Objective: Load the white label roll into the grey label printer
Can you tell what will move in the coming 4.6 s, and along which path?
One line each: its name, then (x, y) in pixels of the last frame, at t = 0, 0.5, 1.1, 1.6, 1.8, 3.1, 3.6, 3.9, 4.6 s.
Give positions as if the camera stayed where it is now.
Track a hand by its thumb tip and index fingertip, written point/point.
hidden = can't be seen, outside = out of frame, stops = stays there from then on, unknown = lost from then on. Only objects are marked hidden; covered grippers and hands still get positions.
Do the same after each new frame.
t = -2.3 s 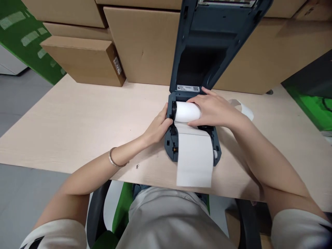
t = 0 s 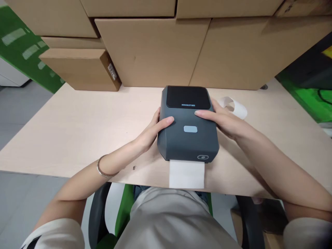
grey label printer with hinged lid: (188, 122) (187, 123) (188, 122) (188, 123) (188, 122) (190, 120) (185, 97) stops
right hand: (193, 111)/(196, 92) (202, 117)/(185, 112) (203, 117)/(187, 107) (211, 127)/(210, 99) (208, 148)/(189, 129) (211, 135)/(203, 111) (211, 85)/(206, 71) (201, 93)/(198, 69) (183, 123)/(180, 111)

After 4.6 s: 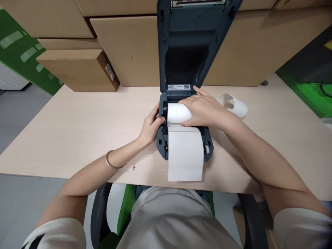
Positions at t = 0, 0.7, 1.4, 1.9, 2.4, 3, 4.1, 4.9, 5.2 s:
large white label roll: (180, 113) (217, 89) (212, 103) (208, 102) stops
small white paper roll: (236, 108) (236, 108) (236, 108) hidden hidden (180, 115) (179, 120) stops
left hand: (164, 118)/(166, 101) (164, 117)/(166, 101) (164, 118)/(166, 102) (164, 118)/(166, 101) (163, 118)/(166, 101) (164, 119)/(165, 101) (176, 140)/(170, 105) (181, 173)/(197, 196) (178, 180)/(191, 202)
right hand: (182, 122)/(178, 110) (215, 103)/(220, 81) (208, 112)/(208, 90) unknown

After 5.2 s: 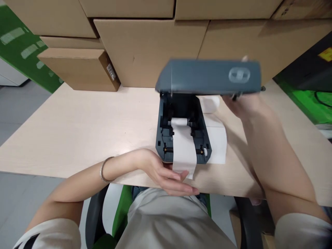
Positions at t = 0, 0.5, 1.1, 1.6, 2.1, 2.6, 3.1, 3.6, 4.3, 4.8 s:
grey label printer with hinged lid: (184, 100) (187, 123) (186, 124) (186, 123) (189, 121) (182, 100) stops
small white paper roll: (179, 122) (179, 122) (179, 122) (179, 122) (179, 122) (179, 122) (177, 119) (180, 118) (226, 110) (217, 105)
left hand: (176, 181)/(189, 204) (179, 168)/(193, 153) (179, 165)/(187, 147) (181, 169)/(190, 139) (163, 138)/(161, 106) (168, 122)/(163, 105) (162, 122)/(167, 105) stops
right hand: (235, 56)/(201, 69) (195, 127)/(200, 78) (194, 127)/(195, 87) (201, 136)/(201, 143) (217, 164)/(209, 149) (224, 89)/(227, 52) (180, 114)/(172, 109) (180, 120)/(170, 117) (227, 113)/(225, 108) (203, 113)/(202, 100)

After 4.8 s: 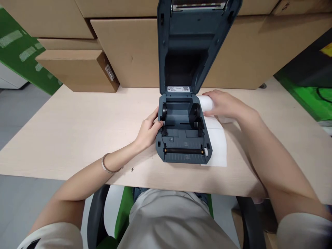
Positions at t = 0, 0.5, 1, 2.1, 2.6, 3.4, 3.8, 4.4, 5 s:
grey label printer with hinged lid: (182, 98) (182, 98) (182, 98) (182, 98) (183, 97) (186, 124) stops
large white label roll: (207, 104) (215, 103) (178, 114) stops
left hand: (162, 122)/(165, 105) (162, 122)/(165, 105) (162, 122)/(165, 105) (159, 112)/(168, 104) (149, 110)/(166, 105) (170, 127)/(153, 99) (170, 128)/(160, 97) (155, 114)/(157, 102) (151, 112)/(157, 103)
right hand: (203, 113)/(202, 99) (217, 120)/(217, 93) (180, 124)/(177, 106) (224, 66)/(220, 56) (238, 67)/(201, 60) (227, 76)/(223, 103) (213, 76)/(228, 115) (195, 124)/(213, 140) (186, 153)/(194, 147)

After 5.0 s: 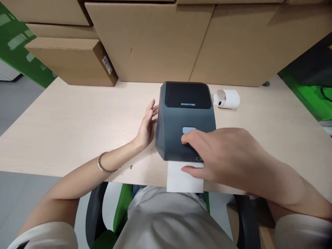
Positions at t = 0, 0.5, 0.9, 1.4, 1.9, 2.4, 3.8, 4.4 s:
grey label printer with hinged lid: (187, 120) (186, 120) (184, 106) (182, 94) stops
large white label roll: (181, 113) (181, 113) (181, 113) (181, 113) (180, 112) (206, 95) (213, 102) (213, 102)
small white paper roll: (228, 100) (228, 100) (228, 100) (228, 100) (228, 100) hidden hidden (184, 115)
left hand: (150, 108)/(157, 99) (149, 106)/(166, 105) (154, 108)/(163, 103) (165, 119)/(163, 103) (163, 119)/(163, 103) stops
right hand: (187, 151)/(195, 146) (194, 155)/(197, 173) unknown

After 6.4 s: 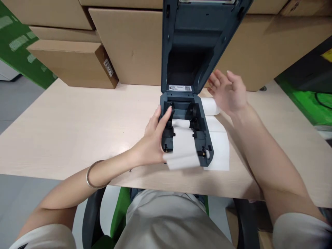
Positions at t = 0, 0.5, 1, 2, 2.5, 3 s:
grey label printer with hinged lid: (183, 98) (184, 98) (187, 125) (187, 124) (190, 121) (186, 97)
right hand: (226, 66)/(207, 67) (243, 56)/(202, 58) (201, 137)/(191, 87) (202, 141)/(194, 141) (199, 159)/(188, 128) (228, 65)/(250, 16)

